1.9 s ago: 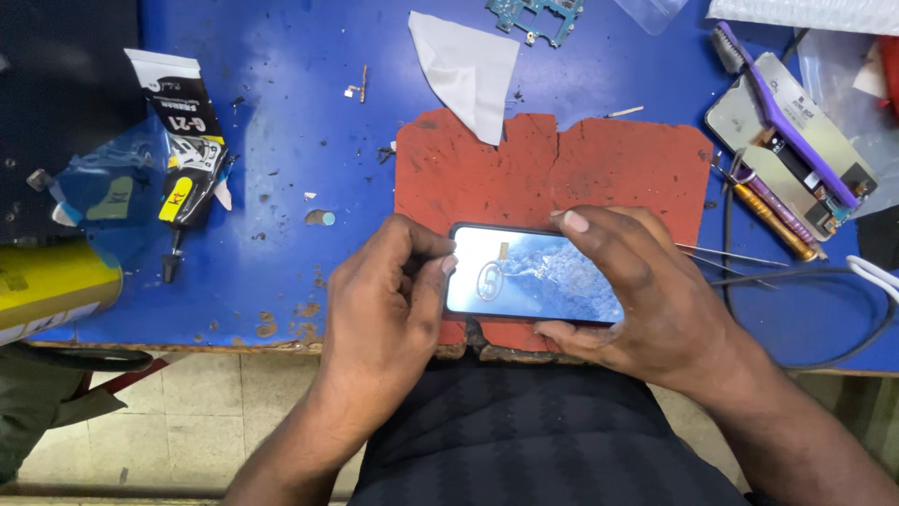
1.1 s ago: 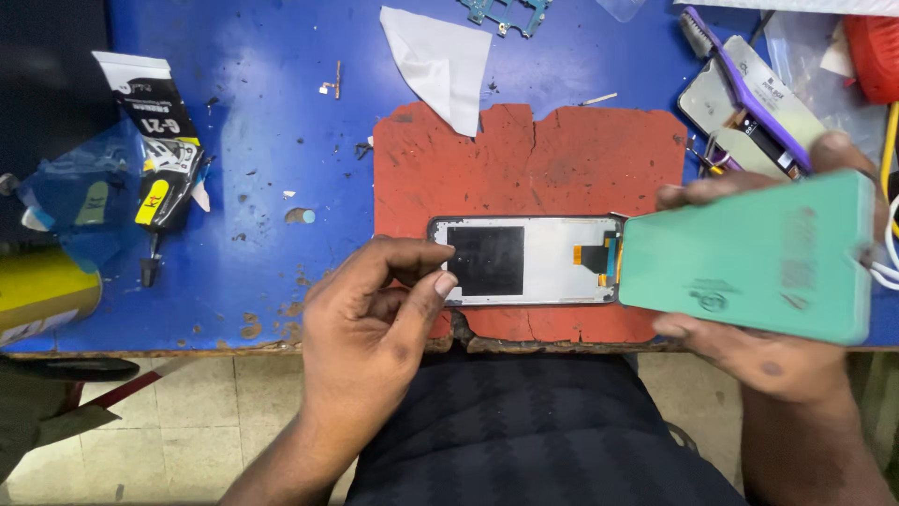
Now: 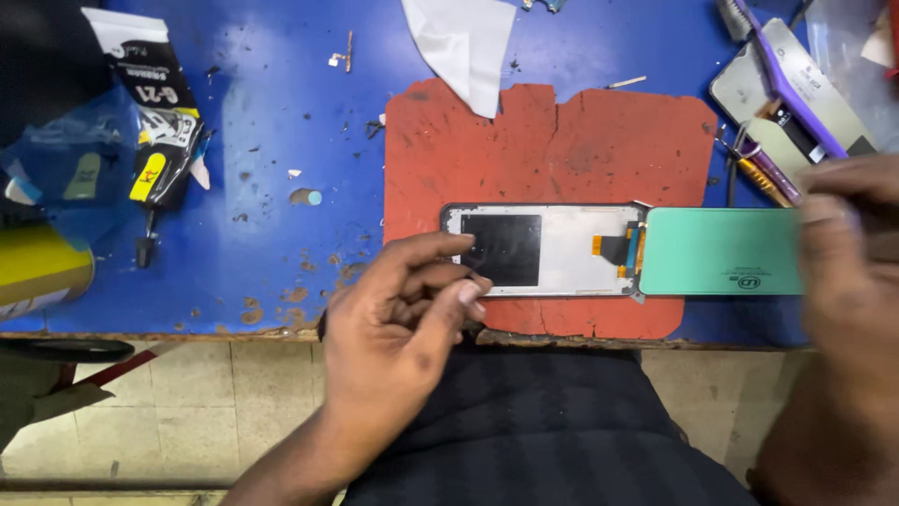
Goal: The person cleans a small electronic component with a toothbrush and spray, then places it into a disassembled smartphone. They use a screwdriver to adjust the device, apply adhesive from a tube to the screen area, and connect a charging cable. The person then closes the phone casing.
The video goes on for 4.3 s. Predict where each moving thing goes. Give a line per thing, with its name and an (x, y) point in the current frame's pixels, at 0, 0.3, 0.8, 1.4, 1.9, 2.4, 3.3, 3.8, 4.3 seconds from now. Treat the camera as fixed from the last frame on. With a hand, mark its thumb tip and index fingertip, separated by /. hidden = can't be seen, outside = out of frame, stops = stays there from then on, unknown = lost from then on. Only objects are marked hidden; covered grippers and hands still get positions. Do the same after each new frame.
small black adhesive strip: hidden (489, 280) (474, 262) (466, 284) (472, 290) (485, 232) (451, 336) (473, 285) (463, 251)
left hand: (465, 288)/(461, 244) (481, 298)/(456, 268) (427, 295)/(427, 265) (460, 291)/(452, 274) (447, 301)/(439, 299) (274, 297)/(288, 313) (442, 325)/(426, 313) (405, 336)/(393, 325) (296, 259)/(285, 231)
right hand: (800, 204)/(803, 192) (541, 285)/(527, 260) (515, 252)/(501, 235) (501, 278)/(496, 265) (494, 280)/(500, 269) (517, 214)/(511, 204) (484, 313)/(477, 296) (508, 270)/(501, 263) (501, 239)/(475, 228)

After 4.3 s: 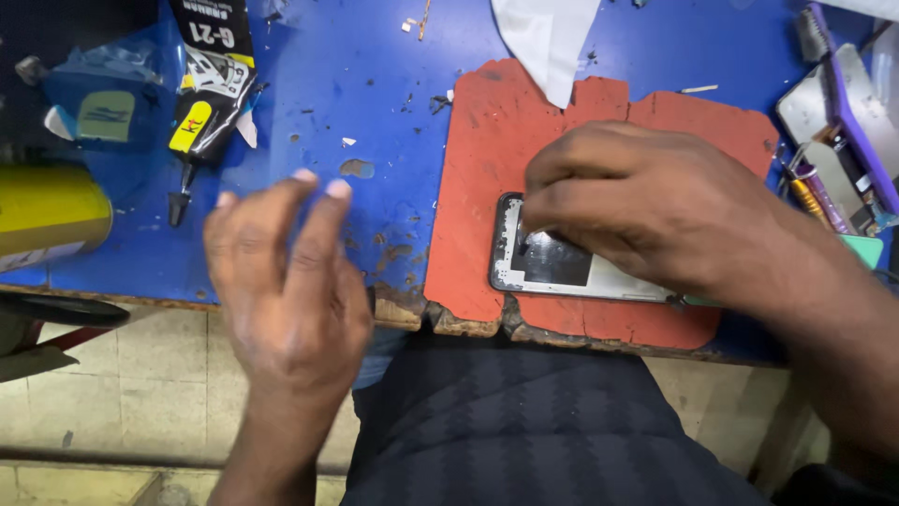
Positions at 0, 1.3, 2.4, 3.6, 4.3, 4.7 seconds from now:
open smartphone body: (583, 270) (570, 281) (521, 232) (588, 253) (595, 266) (588, 269)
small black adhesive strip: (523, 239) (489, 256) hidden hidden hidden hidden
left hand: (344, 226)/(339, 194) (488, 310)/(486, 283) (490, 308)/(486, 281) (490, 311)/(489, 276) (484, 312)/(491, 281) (477, 305)/(492, 280)
right hand: (564, 232)/(540, 217) (527, 254)/(490, 237) (535, 275)/(502, 240) (540, 331)/(535, 253) (578, 328)/(605, 227) (558, 320)/(585, 228)

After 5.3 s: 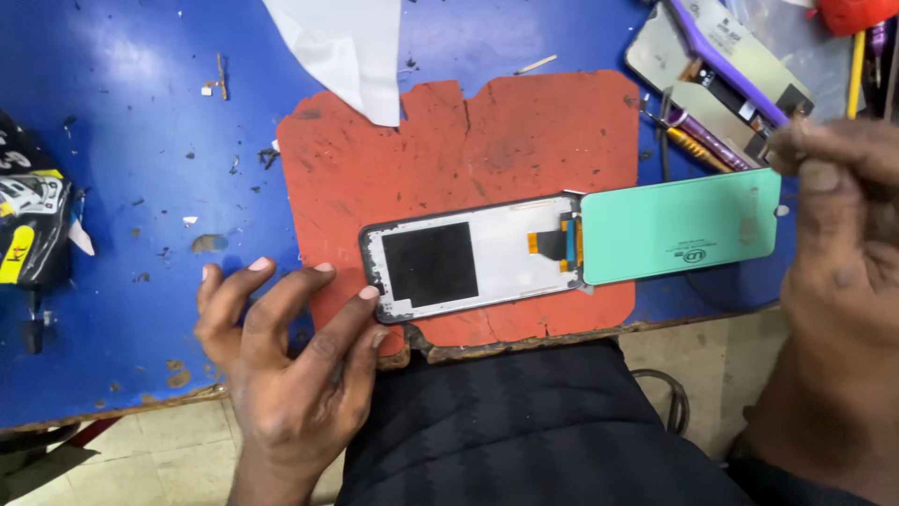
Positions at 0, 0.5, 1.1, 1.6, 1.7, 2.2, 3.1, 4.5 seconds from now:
open smartphone body: (473, 257) (479, 247) (479, 247) (495, 249) (495, 252) (488, 252) (485, 257) (481, 259)
red rotary glue remover tool: (854, 14) (846, 44) (838, 77) (785, 205) (755, 235) (686, 248) (664, 353) (648, 308)
left hand: (378, 324)/(369, 302) (369, 315)/(371, 304) (422, 317)/(425, 307) (463, 327)/(476, 294) (475, 326)/(490, 282) (486, 325)/(494, 273) (484, 395)/(462, 368) (445, 319)/(421, 252)
right hand: (812, 182)/(800, 163) (809, 67)/(809, 28) (724, 184)/(724, 132) (699, 248)/(703, 185) (699, 266)/(704, 198) (677, 269)/(669, 224) (667, 382)/(648, 322) (652, 330)/(628, 286)

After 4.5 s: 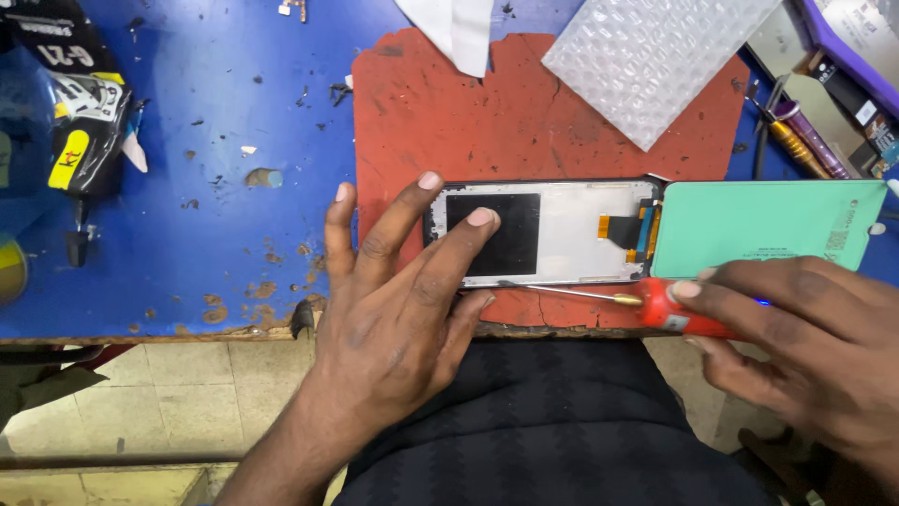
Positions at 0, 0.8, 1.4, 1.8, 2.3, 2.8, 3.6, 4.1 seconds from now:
phone display panel with green backing: (766, 225) (766, 225) (766, 225) (766, 225) (766, 225) (853, 287) (527, 262) (514, 243)
open smartphone body: (541, 233) (540, 231) (560, 217) (560, 217) (560, 217) (560, 217) (592, 174) (568, 170)
red rotary glue remover tool: (716, 311) (832, 269) outside outside outside stops
left hand: (487, 293)/(479, 217) (544, 298)/(513, 220) (394, 325)/(394, 324) (259, 248)/(269, 237) (383, 277)/(330, 232) (627, 331)/(671, 238) (548, 339)/(477, 181) (510, 319)/(416, 165)
right hand: (703, 336)/(688, 285) (782, 279)/(829, 219) (884, 168)/outside (884, 118)/(895, 109) (771, 288)/(819, 158) (798, 346)/outside (746, 228)/(760, 211) (710, 240)/(725, 219)

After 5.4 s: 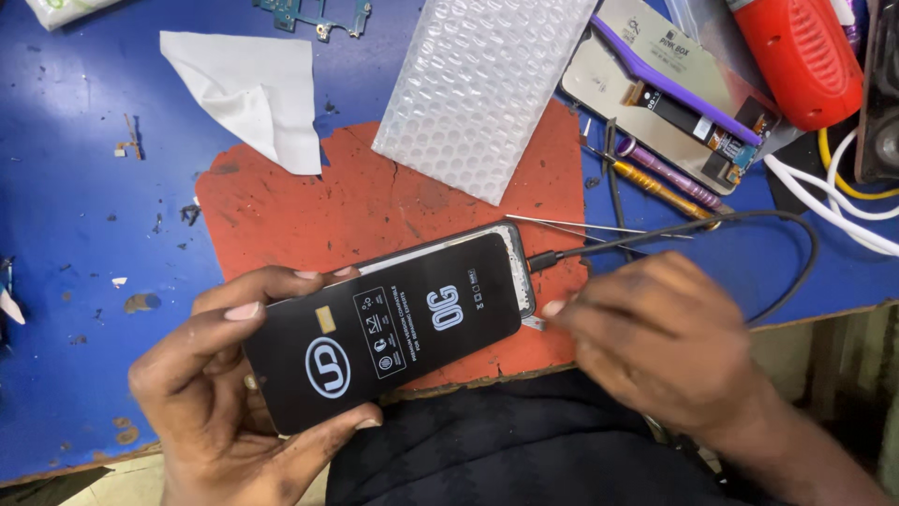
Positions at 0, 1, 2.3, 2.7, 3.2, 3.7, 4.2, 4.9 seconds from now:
open smartphone body: (421, 250) (415, 259) (391, 275) (387, 281) (397, 280) (397, 278) (400, 277) (411, 278)
red rotary glue remover tool: (798, 56) (798, 56) (788, 257) (772, 264) (766, 280) (766, 283) (767, 258) (792, 197)
left hand: (382, 402)/(256, 305) (386, 404)/(265, 309) (379, 415)/(255, 306) (383, 418)/(264, 309) (385, 412)/(268, 299) (387, 415)/(268, 297) (390, 415)/(273, 299) (391, 408)/(277, 300)
right hand: (564, 327)/(558, 305) (776, 141)/(802, 82) (770, 291)/(716, 266) (752, 306)/(693, 281) (776, 314)/(706, 273) (774, 311)/(708, 270) (767, 282)/(718, 233) (766, 210)/(740, 148)

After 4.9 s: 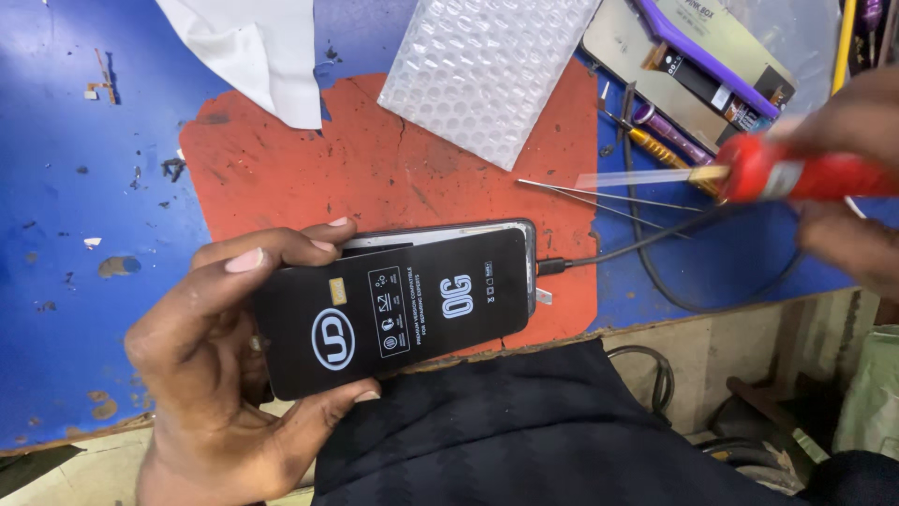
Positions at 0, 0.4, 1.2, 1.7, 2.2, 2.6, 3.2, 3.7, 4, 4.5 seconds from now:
phone display panel with green backing: (393, 312) (384, 316) (378, 317) (484, 392) (722, 291) (714, 273) (586, 300) stops
open smartphone body: (414, 236) (424, 229) (419, 201) (394, 314) (402, 291) (429, 282) (382, 300) stops
red rotary glue remover tool: (808, 171) (804, 69) (802, 39) stops
black charging cable: (702, 221) (702, 221) (835, 146) (713, 361) stops
left hand: (385, 377)/(263, 255) (376, 386)/(241, 258) (366, 364)/(257, 252) (419, 423)/(320, 280) (400, 337)/(355, 231) (410, 324)/(366, 215) (164, 378)/(175, 363) (73, 339)/(44, 341) outside outside
right hand: (776, 186)/(758, 117) (759, 107)/(809, 12) (602, 279)/(608, 214) (504, 384)/(499, 238) (651, 305)/(746, 130) (777, 226)/(837, 127) (756, 218)/(762, 164) (674, 337)/(696, 278) (649, 271)/(652, 233) (639, 258)/(642, 233)

